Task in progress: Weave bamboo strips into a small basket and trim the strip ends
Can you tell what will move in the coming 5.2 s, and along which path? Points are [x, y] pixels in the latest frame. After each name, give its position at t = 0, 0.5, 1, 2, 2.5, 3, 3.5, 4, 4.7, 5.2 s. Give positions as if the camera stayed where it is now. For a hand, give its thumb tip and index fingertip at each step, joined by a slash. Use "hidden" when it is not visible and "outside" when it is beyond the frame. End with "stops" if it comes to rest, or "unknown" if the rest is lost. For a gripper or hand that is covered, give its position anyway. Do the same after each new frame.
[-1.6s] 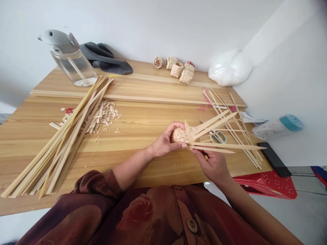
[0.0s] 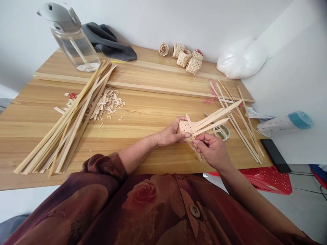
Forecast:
partly woven bamboo basket with long loose strips: [188, 128] [184, 121] [184, 123] [184, 131] [184, 130] [184, 129] [184, 131] [188, 133] [182, 124] [179, 128]
left hand: [193, 137]/[189, 122] [191, 126]/[185, 114] [191, 130]/[186, 115] [192, 129]/[186, 122] [192, 132]/[187, 122] [193, 133]/[187, 122] [194, 139]/[189, 126] [196, 143]/[191, 127] [182, 114]/[180, 115] [182, 121]/[183, 118]
right hand: [194, 140]/[195, 144] [197, 135]/[195, 136] [196, 125]/[187, 116] [185, 120]/[185, 123] [187, 123]/[183, 125] [190, 125]/[191, 127] [189, 126]/[191, 129] [189, 116]/[188, 118] [189, 133]/[192, 130] [185, 135]/[183, 133]

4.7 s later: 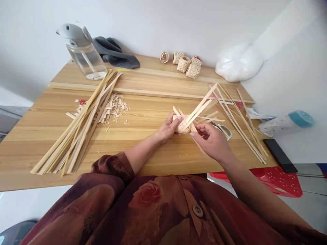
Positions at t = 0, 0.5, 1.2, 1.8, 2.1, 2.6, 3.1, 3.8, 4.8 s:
partly woven bamboo basket with long loose strips: [184, 125] [182, 129] [179, 130] [177, 130] [176, 129] [175, 130] [177, 132] [179, 132] [185, 130]
left hand: [183, 116]/[181, 117] [183, 123]/[185, 119] [181, 114]/[180, 121] [180, 114]/[179, 121] [178, 112]/[177, 120] [178, 111]/[178, 119] [178, 112]/[180, 119] [175, 108]/[184, 119] [190, 125]/[191, 119]
right hand: [191, 133]/[194, 130] [187, 136]/[185, 134] [183, 136]/[179, 133] [179, 135]/[180, 139] [175, 135]/[176, 138] [178, 132]/[174, 136] [179, 130]/[173, 126] [183, 132]/[177, 125] [189, 135]/[186, 128]

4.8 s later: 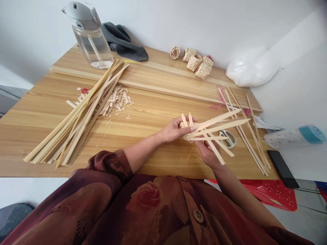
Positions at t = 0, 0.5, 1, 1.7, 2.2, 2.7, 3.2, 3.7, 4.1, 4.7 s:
left hand: [198, 129]/[198, 122] [194, 124]/[195, 122] [195, 125]/[196, 123] [196, 128]/[200, 126] [198, 132]/[203, 129] [199, 136]/[199, 137] [196, 130]/[198, 127] [193, 125]/[195, 124] [196, 131]/[199, 129] [195, 137]/[200, 128]
right hand: [194, 139]/[191, 132] [223, 148]/[219, 139] [206, 138]/[203, 137] [205, 135]/[205, 135] [206, 136]/[206, 136] [203, 137]/[205, 137] [200, 128]/[202, 125] [199, 123]/[200, 121] [199, 129]/[198, 126] [204, 135]/[202, 134]

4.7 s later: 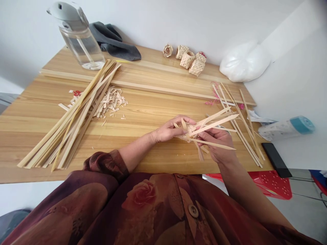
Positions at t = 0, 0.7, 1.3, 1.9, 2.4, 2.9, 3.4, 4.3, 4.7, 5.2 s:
left hand: [189, 133]/[194, 125] [191, 135]/[191, 125] [190, 131]/[191, 125] [186, 129]/[189, 124] [189, 130]/[189, 124] [187, 122]/[188, 121] [189, 127]/[189, 123] [188, 127]/[187, 122] [189, 129]/[190, 123] [189, 136]/[198, 128]
right hand: [197, 131]/[196, 130] [197, 132]/[196, 132] [197, 130]/[204, 128] [223, 135]/[203, 136] [196, 136]/[203, 137] [197, 131]/[197, 131] [192, 136]/[200, 136] [196, 141]/[193, 141] [199, 139]/[199, 138] [199, 138]/[201, 133]

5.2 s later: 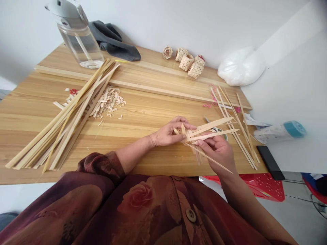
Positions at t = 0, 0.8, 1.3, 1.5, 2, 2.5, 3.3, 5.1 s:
left hand: [187, 138]/[196, 130] [187, 143]/[194, 140] [189, 143]/[193, 129] [191, 139]/[193, 130] [192, 129]/[190, 130] [194, 134]/[192, 132] [193, 143]/[191, 132] [193, 146]/[193, 130]
right hand: [197, 140]/[199, 135] [195, 141]/[193, 147] [193, 144]/[197, 154] [194, 142]/[196, 151] [193, 144]/[197, 155] [190, 148]/[191, 155] [190, 151]/[194, 153] [191, 151]/[192, 162]

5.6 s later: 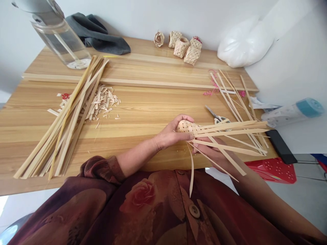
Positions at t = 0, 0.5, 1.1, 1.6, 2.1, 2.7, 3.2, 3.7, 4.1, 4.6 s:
left hand: [195, 139]/[192, 122] [195, 135]/[189, 121] [196, 136]/[190, 121] [194, 134]/[188, 121] [197, 136]/[191, 123] [197, 136]/[191, 121] [198, 139]/[192, 123] [197, 139]/[192, 124] [197, 132]/[190, 121] [197, 131]/[190, 121]

